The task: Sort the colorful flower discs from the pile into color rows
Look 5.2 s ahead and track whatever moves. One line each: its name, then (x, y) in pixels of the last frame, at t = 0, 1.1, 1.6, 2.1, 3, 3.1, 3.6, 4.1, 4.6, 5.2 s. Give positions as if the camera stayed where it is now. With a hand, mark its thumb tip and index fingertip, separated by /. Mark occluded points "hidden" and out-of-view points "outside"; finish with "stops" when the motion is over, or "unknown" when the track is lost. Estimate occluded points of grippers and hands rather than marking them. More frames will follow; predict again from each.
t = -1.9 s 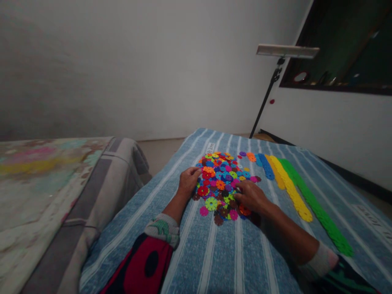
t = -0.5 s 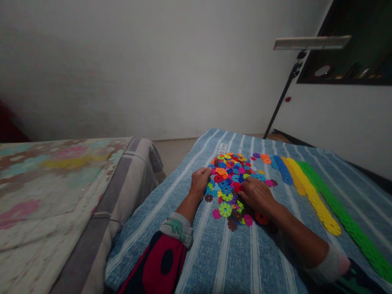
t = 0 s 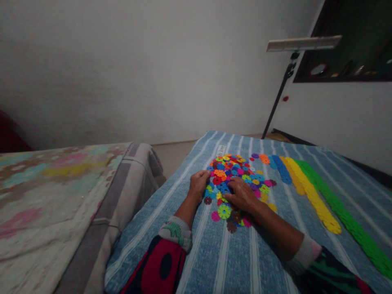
blue flower disc: (225, 188) (286, 176) (283, 174) hidden hidden hidden hidden hidden hidden hidden
blue flower disc: hidden hidden hidden hidden hidden hidden (245, 177) (288, 176) (288, 181) hidden
right hand: (224, 195)/(227, 193) (288, 174)/(287, 178) (283, 175)/(280, 174) (279, 177)/(279, 181) (221, 185)/(220, 188) (223, 185)/(223, 189) (250, 177)/(246, 180) (285, 173)/(288, 174) (286, 175)/(289, 175) (243, 183)/(241, 186)

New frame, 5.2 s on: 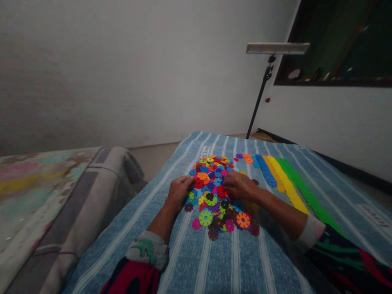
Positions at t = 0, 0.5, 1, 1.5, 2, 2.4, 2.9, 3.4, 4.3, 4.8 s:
blue flower disc: hidden hidden (207, 187) (214, 182) (266, 177) (270, 180) (269, 182) (268, 182) hidden hidden
right hand: (226, 186)/(225, 190) (203, 191)/(202, 192) (207, 196)/(205, 192) (218, 182)/(218, 183) (264, 172)/(267, 174) (267, 175)/(269, 175) (269, 185)/(275, 186) (270, 184)/(273, 184) (262, 183)/(259, 183) (213, 174)/(215, 177)

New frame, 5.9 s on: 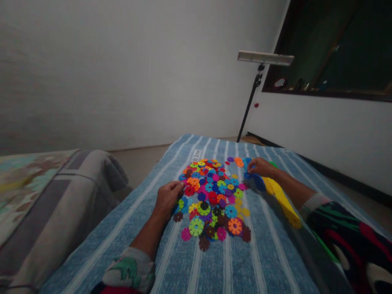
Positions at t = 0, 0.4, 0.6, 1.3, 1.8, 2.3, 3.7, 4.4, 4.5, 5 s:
blue flower disc: (247, 176) (261, 185) (261, 189) hidden hidden hidden hidden hidden hidden hidden
blue flower disc: hidden hidden hidden hidden (195, 178) (239, 175) hidden hidden hidden hidden
right hand: (243, 171)/(246, 172) (257, 181)/(258, 180) (256, 180)/(258, 179) (200, 176)/(200, 178) (194, 179)/(195, 175) (235, 172)/(239, 172) (198, 179)/(196, 179) (204, 176)/(207, 179) (199, 176)/(201, 177) (204, 175)/(207, 173)

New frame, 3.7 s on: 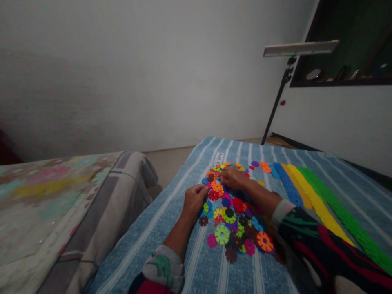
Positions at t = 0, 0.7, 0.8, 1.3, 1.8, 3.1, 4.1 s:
blue flower disc: hidden hidden hidden hidden (213, 171) (290, 188) hidden
right hand: (222, 180)/(219, 180) (228, 178)/(230, 181) (222, 177)/(224, 178) (227, 176)/(230, 175) (213, 176)/(213, 172) (292, 186)/(294, 188) (252, 181)/(248, 181)

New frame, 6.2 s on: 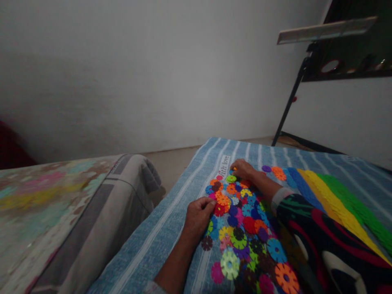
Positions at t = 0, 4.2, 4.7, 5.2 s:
right hand: (230, 173)/(231, 169) (274, 174)/(276, 171) (239, 171)/(241, 166) (239, 172)/(240, 167)

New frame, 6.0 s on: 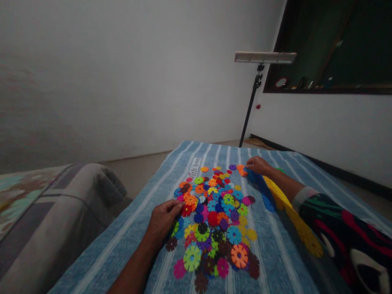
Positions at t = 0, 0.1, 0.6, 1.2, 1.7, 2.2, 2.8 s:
right hand: (243, 168)/(244, 166) (247, 172)/(248, 170) (251, 178)/(251, 175) (229, 181)/(230, 178) (226, 180)/(226, 176) (223, 181)/(223, 177) (227, 185)/(228, 180)

